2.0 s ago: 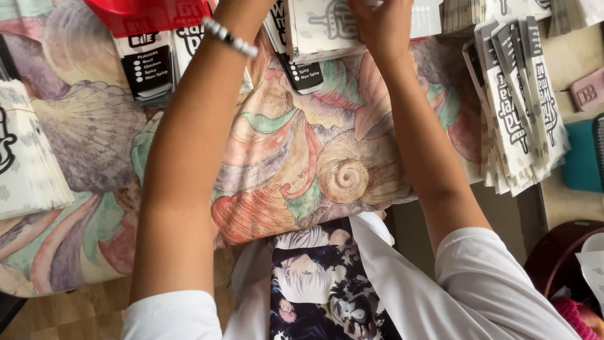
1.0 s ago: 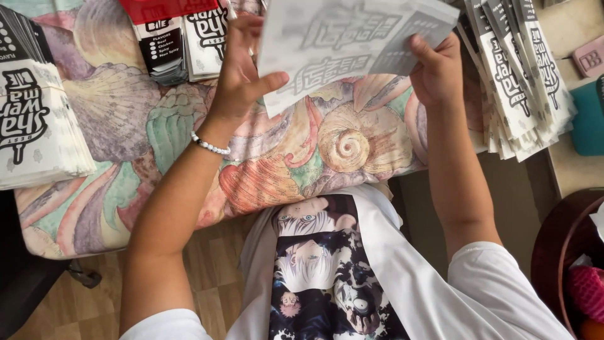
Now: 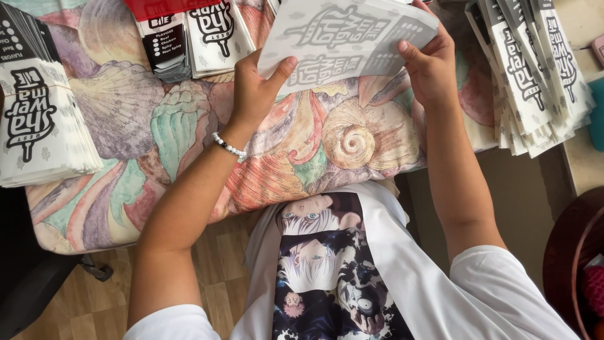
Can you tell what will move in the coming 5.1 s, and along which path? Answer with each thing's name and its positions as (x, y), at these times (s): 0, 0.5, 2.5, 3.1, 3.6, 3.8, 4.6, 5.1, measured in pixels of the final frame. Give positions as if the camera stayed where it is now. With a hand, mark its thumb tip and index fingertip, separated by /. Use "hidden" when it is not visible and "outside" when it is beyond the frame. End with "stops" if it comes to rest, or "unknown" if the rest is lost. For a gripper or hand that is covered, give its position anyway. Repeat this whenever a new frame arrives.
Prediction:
white printed shawarma paper wrapper: (345, 42) (348, 46) (345, 77) (344, 130) (344, 132) (343, 132) (339, 135) (336, 133)
left hand: (294, 62)/(292, 50) (297, 63)/(291, 48) (298, 99)/(304, 90) (294, 85)/(297, 76) (289, 82)/(290, 80) (285, 78)/(293, 78) (299, 88)/(292, 85) (265, 84)/(257, 100)
right hand: (400, 44)/(414, 6) (396, 48)/(405, 14) (380, 33)/(380, 33) (338, 82)/(335, 83) (343, 81)/(337, 82) (346, 81)/(336, 83) (344, 88)/(324, 84) (345, 90)/(315, 84)

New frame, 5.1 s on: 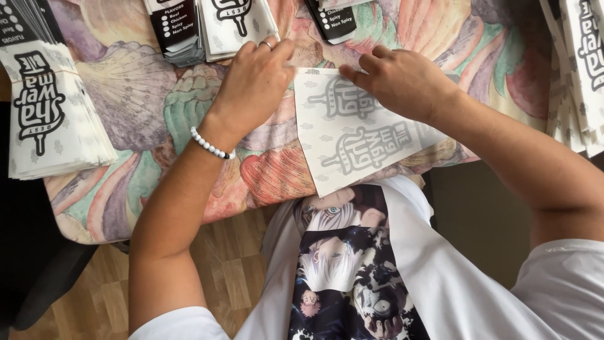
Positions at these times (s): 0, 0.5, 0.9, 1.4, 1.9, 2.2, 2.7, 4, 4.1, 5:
left hand: (286, 69)/(277, 88) (311, 90)/(329, 67) (312, 92)/(329, 64) (305, 90)/(343, 63) (322, 89)/(357, 66) (316, 88)/(359, 65) (321, 97)/(354, 66) (308, 89)/(325, 63) (309, 87)/(326, 62) (318, 90)/(331, 70)
right hand: (376, 76)/(342, 67) (374, 77)/(344, 65) (428, 68)/(402, 65) (432, 77)/(391, 64) (426, 77)/(376, 65) (419, 77)/(419, 76) (445, 65)/(435, 64) (431, 78)/(425, 71) (441, 80)/(433, 71) (432, 83)/(430, 86)

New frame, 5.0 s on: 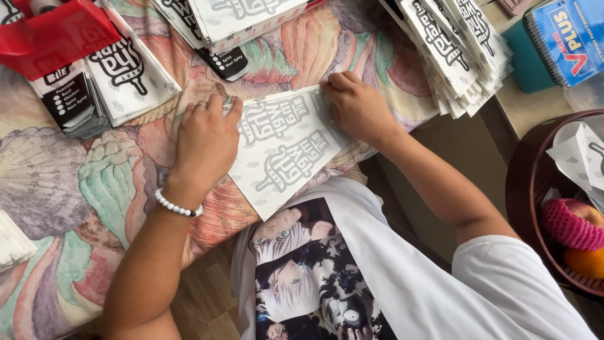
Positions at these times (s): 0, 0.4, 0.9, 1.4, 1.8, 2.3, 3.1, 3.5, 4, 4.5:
white printed shawarma paper wrapper: (285, 142) (288, 146) (286, 145) (277, 146) (280, 143) (282, 147) (281, 145) (284, 142) (290, 142) (315, 64)
left hand: (230, 125)/(236, 105) (235, 124)/(234, 104) (242, 128)/(239, 102) (227, 125)/(232, 108) (228, 128)/(230, 108) (229, 128)/(229, 107) (230, 126)/(230, 108) (235, 120)/(231, 108) (289, 114)/(280, 99) (280, 83)/(261, 79)
right hand: (327, 94)/(328, 96) (260, 115)/(256, 110) (319, 102)/(316, 99) (313, 101)/(310, 101) (321, 98)/(321, 98) (293, 106)/(290, 104) (282, 105)/(282, 107) (338, 92)/(333, 92) (338, 93)/(332, 88) (383, 43)/outside

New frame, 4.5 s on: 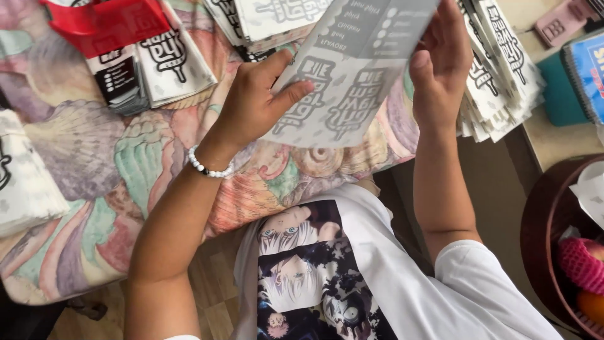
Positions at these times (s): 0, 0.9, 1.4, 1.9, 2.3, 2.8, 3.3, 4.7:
white printed shawarma paper wrapper: (347, 71) (312, 58) (343, 92) (334, 82) (331, 87) (328, 90) (323, 87) (332, 103)
left hand: (312, 85)/(296, 79) (279, 97)/(280, 94) (284, 106)/(277, 81) (262, 97)/(264, 91) (264, 100)/(263, 94) (258, 98)/(258, 91) (255, 97)/(254, 89) (276, 138)/(279, 135)
right hand: (415, 58)/outside (353, 71)/(356, 70) (341, 67)/(351, 56) (377, 54)/(379, 21) (363, 72)/(367, 50) (357, 73)/(362, 53) (324, 130)/(325, 121) (312, 143)/(307, 138)

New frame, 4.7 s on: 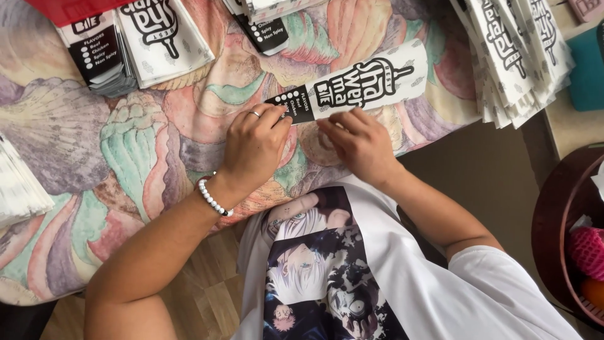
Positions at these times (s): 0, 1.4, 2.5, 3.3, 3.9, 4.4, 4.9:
left hand: (285, 125)/(288, 121) (285, 120)/(285, 121) (287, 123)/(289, 124) (276, 123)/(287, 125) (281, 126)/(289, 121) (283, 125)/(313, 115) (295, 124)/(307, 123)
right hand: (324, 130)/(320, 124) (346, 114)/(346, 114) (379, 106)/(374, 105) (371, 103)/(364, 98) (340, 71)/(332, 74) (387, 58)/(383, 64) (390, 104)/(380, 104)

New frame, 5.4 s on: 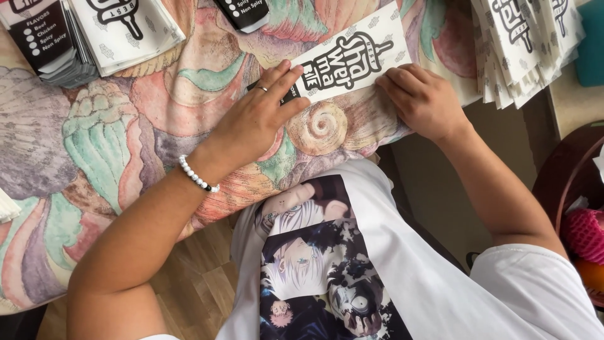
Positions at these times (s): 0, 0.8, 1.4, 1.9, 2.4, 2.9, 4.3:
white printed shawarma paper wrapper: (338, 64) (344, 53) (338, 62) (341, 62) (347, 59) (381, 65) outside
left hand: (269, 110)/(305, 105) (294, 114)/(308, 96) (297, 117)/(336, 89) (273, 108)/(300, 93) (294, 65)/(295, 53) (355, 66)/(346, 58) outside
right hand: (385, 85)/(378, 77) (321, 71)/(304, 54) (395, 53)/(381, 46) (401, 79)/(396, 85) (401, 75)/(395, 80) (351, 79)/(368, 34) outside

